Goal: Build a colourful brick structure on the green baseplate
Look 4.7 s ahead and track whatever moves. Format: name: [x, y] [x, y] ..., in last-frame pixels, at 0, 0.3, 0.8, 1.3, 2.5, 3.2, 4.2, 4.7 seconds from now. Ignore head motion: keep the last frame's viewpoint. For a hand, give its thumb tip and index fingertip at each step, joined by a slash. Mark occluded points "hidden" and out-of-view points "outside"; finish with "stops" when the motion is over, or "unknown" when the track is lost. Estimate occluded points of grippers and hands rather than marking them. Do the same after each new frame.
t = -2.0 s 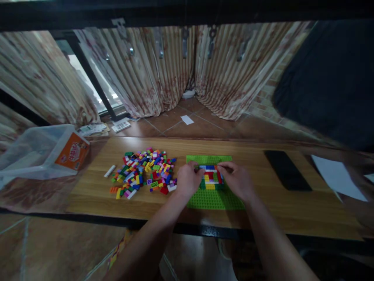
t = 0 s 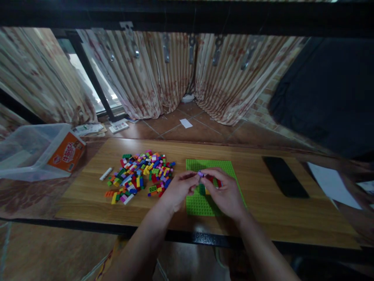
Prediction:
small lilac brick: [201, 174] [207, 177] [219, 177] [215, 178] stops
right hand: [205, 179]/[200, 174] [207, 181]/[204, 177] [220, 179]/[218, 177] [216, 179]/[213, 178] [217, 177]/[216, 172] stops

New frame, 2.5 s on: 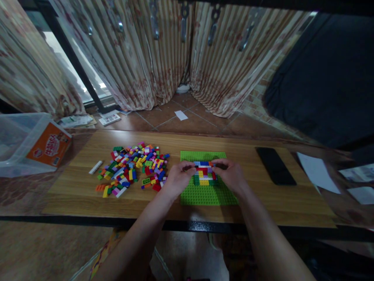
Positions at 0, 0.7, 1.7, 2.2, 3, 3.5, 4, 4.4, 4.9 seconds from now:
lime green brick: [146, 181] [146, 181] [146, 181] [146, 181] [146, 181] [146, 180] [165, 169] [198, 175] [203, 173]
left hand: [197, 169]/[198, 168] [198, 170]/[199, 167] [198, 170]/[200, 168] [197, 169]/[198, 168] [146, 163]/[147, 163] [143, 185]/[145, 185] [166, 174]/[164, 178] [196, 179]/[199, 177] [204, 173]/[205, 173]
right hand: [211, 168]/[210, 163] [212, 168]/[210, 163] [212, 168]/[210, 164] [211, 167]/[210, 165] [208, 169]/[209, 166] [207, 169]/[209, 166] [216, 159]/[213, 161] stops

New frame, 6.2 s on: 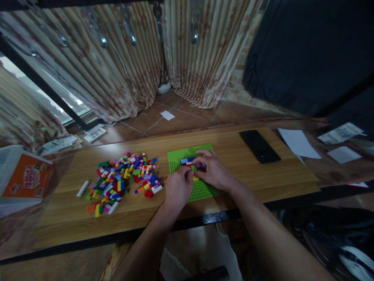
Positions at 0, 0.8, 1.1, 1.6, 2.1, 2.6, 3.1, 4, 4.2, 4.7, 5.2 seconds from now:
lime green brick: [193, 170] [193, 170] [194, 172] hidden hidden hidden [180, 174] stops
red rounded brick: [148, 194] [148, 194] [148, 194] [148, 194] [148, 194] [148, 194] [148, 196] [200, 167] [200, 169] stops
left hand: [192, 172]/[194, 173] [192, 173]/[192, 169] [194, 176]/[195, 169] [193, 180]/[194, 172] [192, 178]/[193, 169] [176, 168]/[179, 163] [111, 158]/[114, 157] [153, 160]/[157, 161] [156, 160]/[159, 161] stops
right hand: [197, 171]/[192, 165] [196, 166]/[196, 164] [197, 166]/[197, 165] [196, 167]/[197, 166] [200, 157]/[197, 159] [195, 157]/[193, 157] [151, 200]/[148, 195] [199, 169]/[202, 165] [198, 171]/[200, 168] [199, 169]/[204, 165] [198, 167]/[206, 168]

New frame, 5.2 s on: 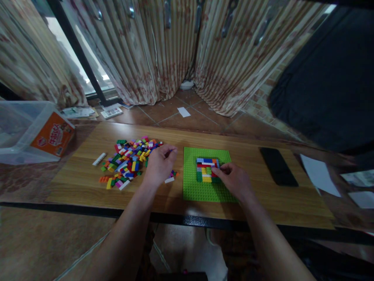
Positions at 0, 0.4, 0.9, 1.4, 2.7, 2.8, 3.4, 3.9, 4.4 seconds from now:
left hand: [176, 152]/[179, 153] [177, 155]/[181, 156] [172, 151]/[174, 152] [157, 144]/[161, 146] [166, 149]/[169, 151] [166, 149]/[170, 151] [167, 150]/[170, 151] stops
right hand: [213, 168]/[219, 172] [213, 169]/[219, 173] [229, 157]/[227, 168] [210, 163]/[207, 170] [182, 178]/[181, 183] [182, 178]/[182, 183] [181, 178]/[181, 183] [179, 178]/[176, 175] [180, 175]/[177, 175]

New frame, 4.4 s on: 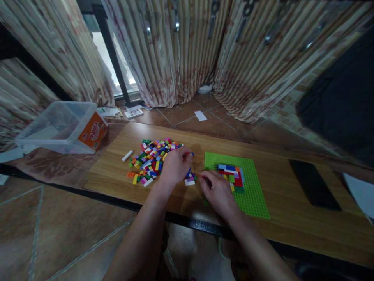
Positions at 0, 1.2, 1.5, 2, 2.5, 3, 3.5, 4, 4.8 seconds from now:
tiny orange piece: [198, 176] hidden hidden hidden [197, 174] [207, 166] [208, 166] [202, 166] hidden
left hand: [190, 155]/[194, 156] [189, 156]/[192, 157] [188, 156]/[192, 156] [188, 156]/[192, 157] [188, 156]/[192, 159] [207, 171]/[207, 172] [206, 169]/[208, 171] [194, 164]/[198, 159] [182, 156]/[187, 154]
right hand: [202, 178]/[198, 178] [196, 177]/[194, 179] [197, 178]/[195, 180] [197, 178]/[193, 180] [201, 175]/[198, 176] [209, 168]/[206, 168] [210, 168]/[207, 168] [203, 169]/[200, 169] [194, 177]/[188, 177]

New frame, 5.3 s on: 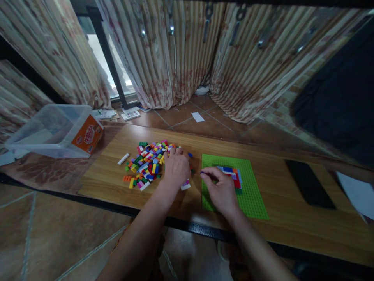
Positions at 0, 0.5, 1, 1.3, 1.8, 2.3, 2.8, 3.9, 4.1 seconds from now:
small dark purple brick: [202, 173] [211, 166] [211, 168] [209, 168] [210, 170] [204, 173] [191, 176] hidden hidden
left hand: [187, 163]/[187, 162] [207, 167]/[210, 170] [209, 170]/[210, 171] [206, 171]/[210, 170] [193, 172]/[200, 167] [172, 155]/[178, 150] [168, 150]/[170, 147] [180, 160]/[184, 163] [183, 163]/[187, 163]
right hand: [204, 175]/[200, 173] [213, 166]/[212, 164] [213, 168]/[212, 165] [211, 170]/[210, 166] [210, 171]/[207, 168] [206, 175]/[202, 173] [195, 178]/[190, 176] [200, 177]/[194, 176] [195, 179]/[189, 177]

